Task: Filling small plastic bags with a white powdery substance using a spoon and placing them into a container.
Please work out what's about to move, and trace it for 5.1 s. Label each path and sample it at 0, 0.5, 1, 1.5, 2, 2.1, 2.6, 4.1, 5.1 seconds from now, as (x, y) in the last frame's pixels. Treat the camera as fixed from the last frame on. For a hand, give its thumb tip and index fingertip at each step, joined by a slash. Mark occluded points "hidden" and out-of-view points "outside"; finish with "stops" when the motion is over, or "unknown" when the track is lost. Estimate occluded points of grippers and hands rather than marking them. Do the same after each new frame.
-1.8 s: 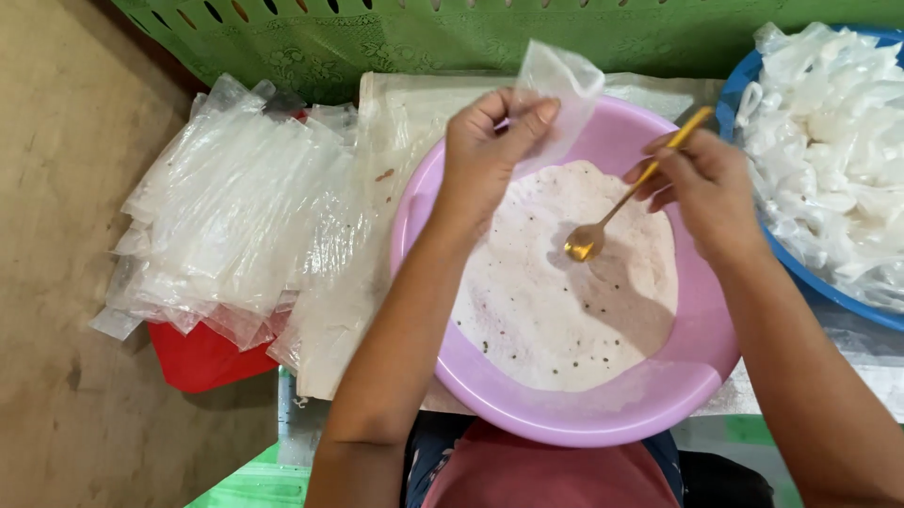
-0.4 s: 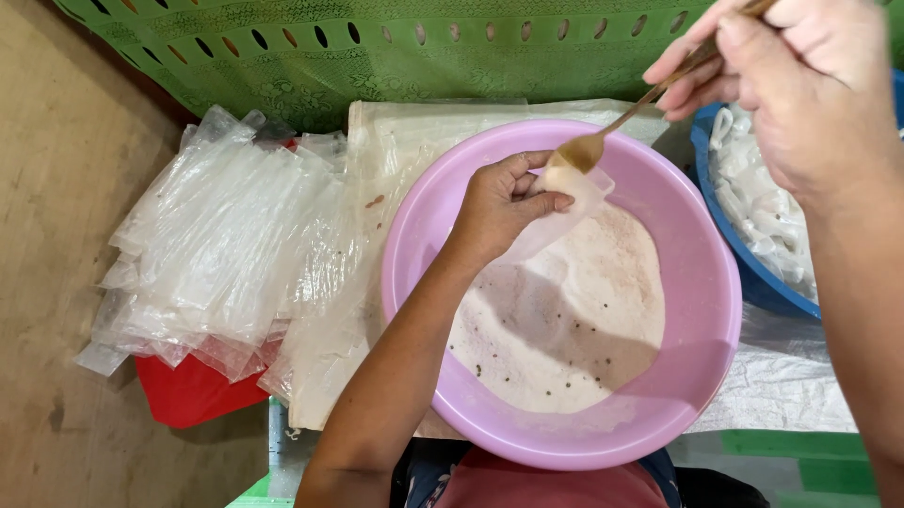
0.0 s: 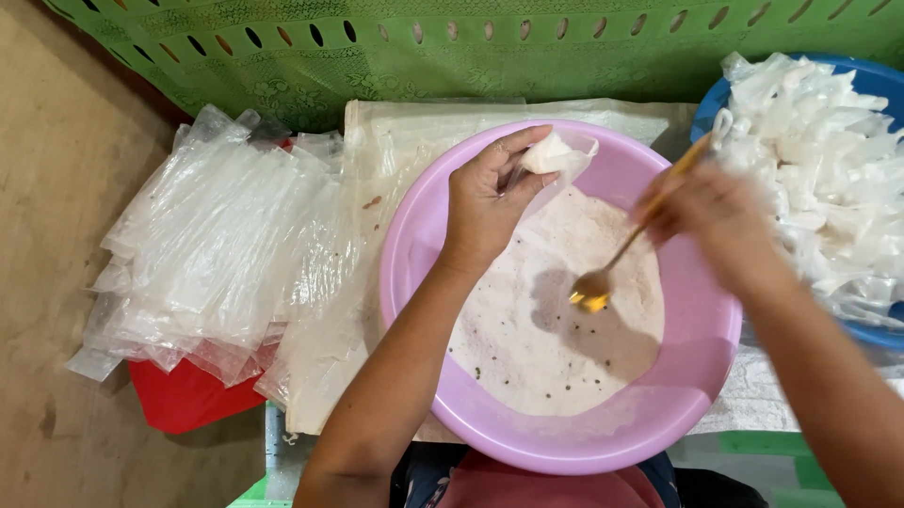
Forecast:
gold long-handled spoon: (636, 231) (673, 191) (645, 60) (587, 268) stops
small clear plastic bag: (554, 169) (545, 171) (542, 174) (545, 175) (572, 130) (572, 147) (626, 117) (543, 180) (544, 196)
left hand: (554, 180)/(544, 129) (538, 179)/(528, 112) (548, 176)/(518, 108) (551, 175)/(526, 109) (573, 201)/(540, 129) (580, 208)/(554, 140) (565, 205)/(569, 216) (529, 185)/(536, 172) (550, 176)/(553, 191)
right hand: (670, 181)/(645, 201) (721, 139)/(695, 153) outside (594, 189)/(580, 154) (601, 104)/(601, 103) (589, 112)/(589, 112) (539, 178)/(531, 163) (591, 159)/(597, 145) (555, 184)/(569, 155)

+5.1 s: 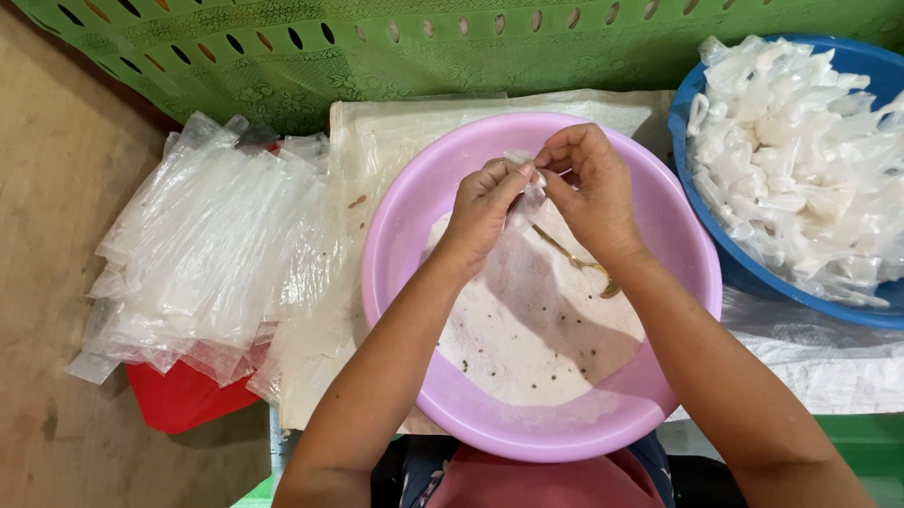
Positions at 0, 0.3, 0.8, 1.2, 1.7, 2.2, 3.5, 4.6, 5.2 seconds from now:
gold long-handled spoon: (571, 258) (571, 258) (571, 258) (571, 258) (559, 252) (564, 212) (621, 248) (747, 84) (573, 88)
small clear plastic bag: (528, 186) (526, 179) (543, 167) (825, 37) hidden hidden hidden hidden hidden
small clear plastic bag: hidden hidden hidden hidden hidden hidden (486, 125) (543, 207) (539, 203)
left hand: (532, 166)/(536, 180) (532, 169)/(541, 173) (531, 196)/(529, 166) (547, 201)/(536, 169) (542, 201)/(540, 176) (276, 181)/(272, 170) (474, 112)/(452, 67) (545, 204)/(533, 147) (540, 202)/(551, 171)
right hand: (539, 174)/(551, 144) (543, 178)/(548, 146) (564, 162)/(573, 134) (890, 5)/(877, 14) (558, 235)/(559, 219) (582, 225)/(575, 202) (690, 230)/(670, 233) (889, 7)/(843, 10) outside/(694, 20)

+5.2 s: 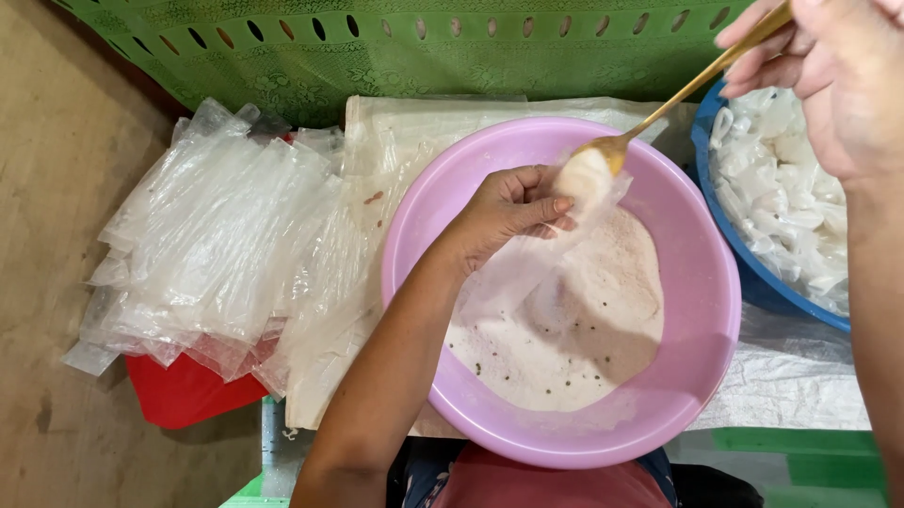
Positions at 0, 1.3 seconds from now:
gold long-handled spoon: (678, 96) (698, 86)
left hand: (569, 208)/(577, 178) (567, 208)/(560, 158)
right hand: outside/(738, 35) (852, 11)/(799, 27)

